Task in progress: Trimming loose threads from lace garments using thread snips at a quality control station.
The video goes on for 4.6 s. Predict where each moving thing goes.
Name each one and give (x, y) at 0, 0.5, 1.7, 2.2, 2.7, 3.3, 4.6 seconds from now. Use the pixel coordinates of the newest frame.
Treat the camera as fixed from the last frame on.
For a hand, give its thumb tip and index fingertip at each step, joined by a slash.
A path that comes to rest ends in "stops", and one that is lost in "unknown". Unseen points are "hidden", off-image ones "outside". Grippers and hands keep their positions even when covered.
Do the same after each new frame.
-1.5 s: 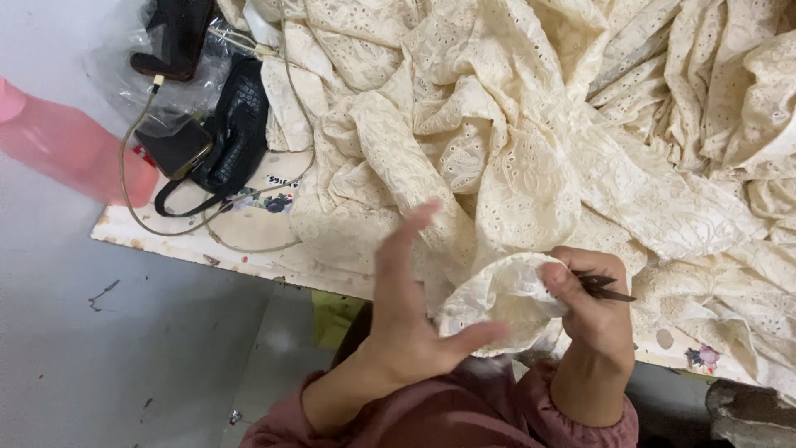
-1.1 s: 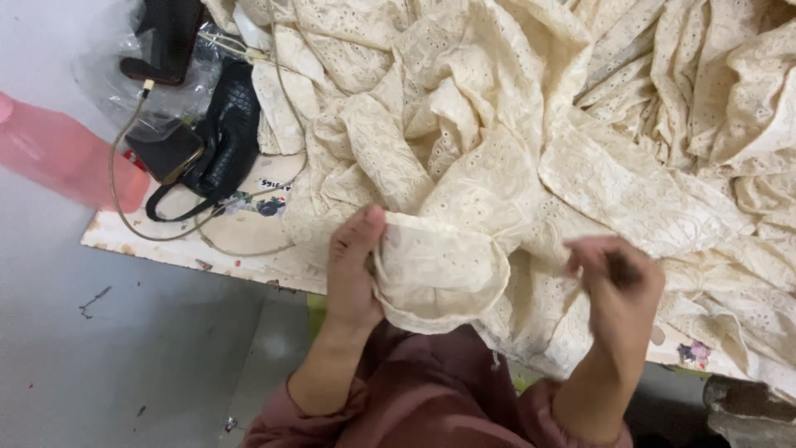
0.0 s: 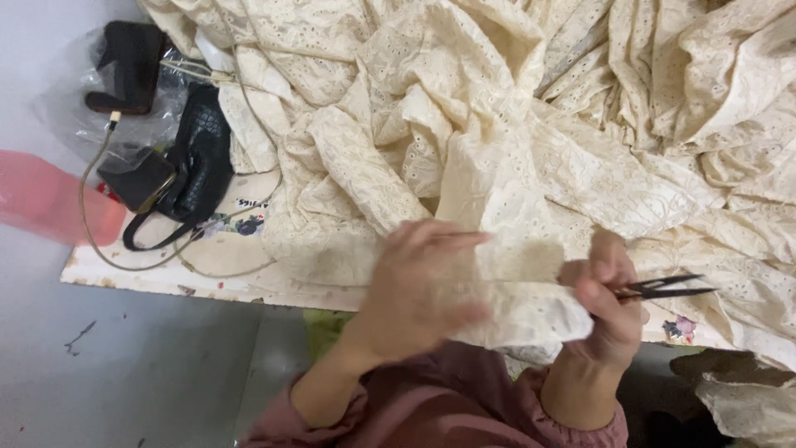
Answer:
cream lace garment: (491, 212) (473, 188) (463, 195) (468, 207) (471, 211) (474, 211) (467, 202)
dark thread snips: (657, 289) (565, 321) (530, 306) (631, 333) (651, 375) (506, 288) (614, 329)
left hand: (483, 301)/(482, 263) (379, 208)/(399, 223) (456, 299)/(463, 238) (467, 292)/(471, 276) (445, 273)/(453, 270) (450, 277)/(458, 269) (353, 284)/(372, 298)
right hand: (592, 284)/(608, 276) (527, 299)/(542, 262) (483, 295)/(490, 265) (563, 306)/(559, 313) (624, 353)/(627, 352) (507, 296)/(525, 280) (612, 298)/(608, 294)

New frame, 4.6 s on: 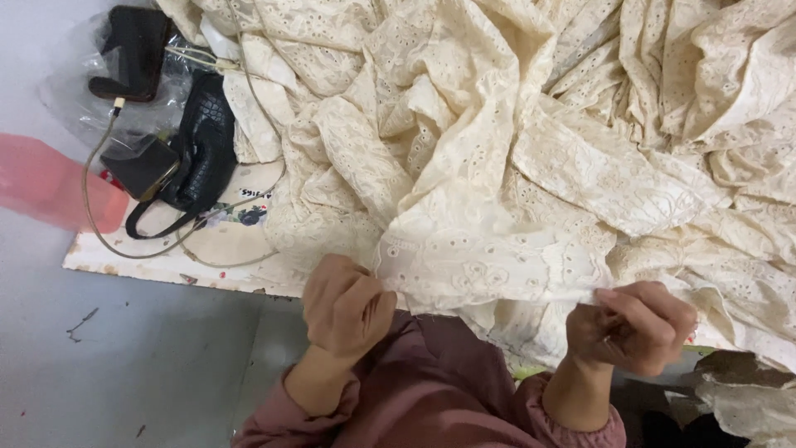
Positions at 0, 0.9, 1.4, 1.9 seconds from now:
cream lace garment: (473, 199) (467, 201) (485, 177) (429, 180)
dark thread snips: (618, 330) (670, 308) (707, 291) (743, 275)
left hand: (356, 279)/(375, 293) (395, 239)/(386, 293) (429, 277)/(422, 236) (363, 247)/(359, 229)
right hand: (617, 299)/(613, 295) (618, 298)/(603, 321) (785, 266)/(733, 286) (726, 225)/(741, 219)

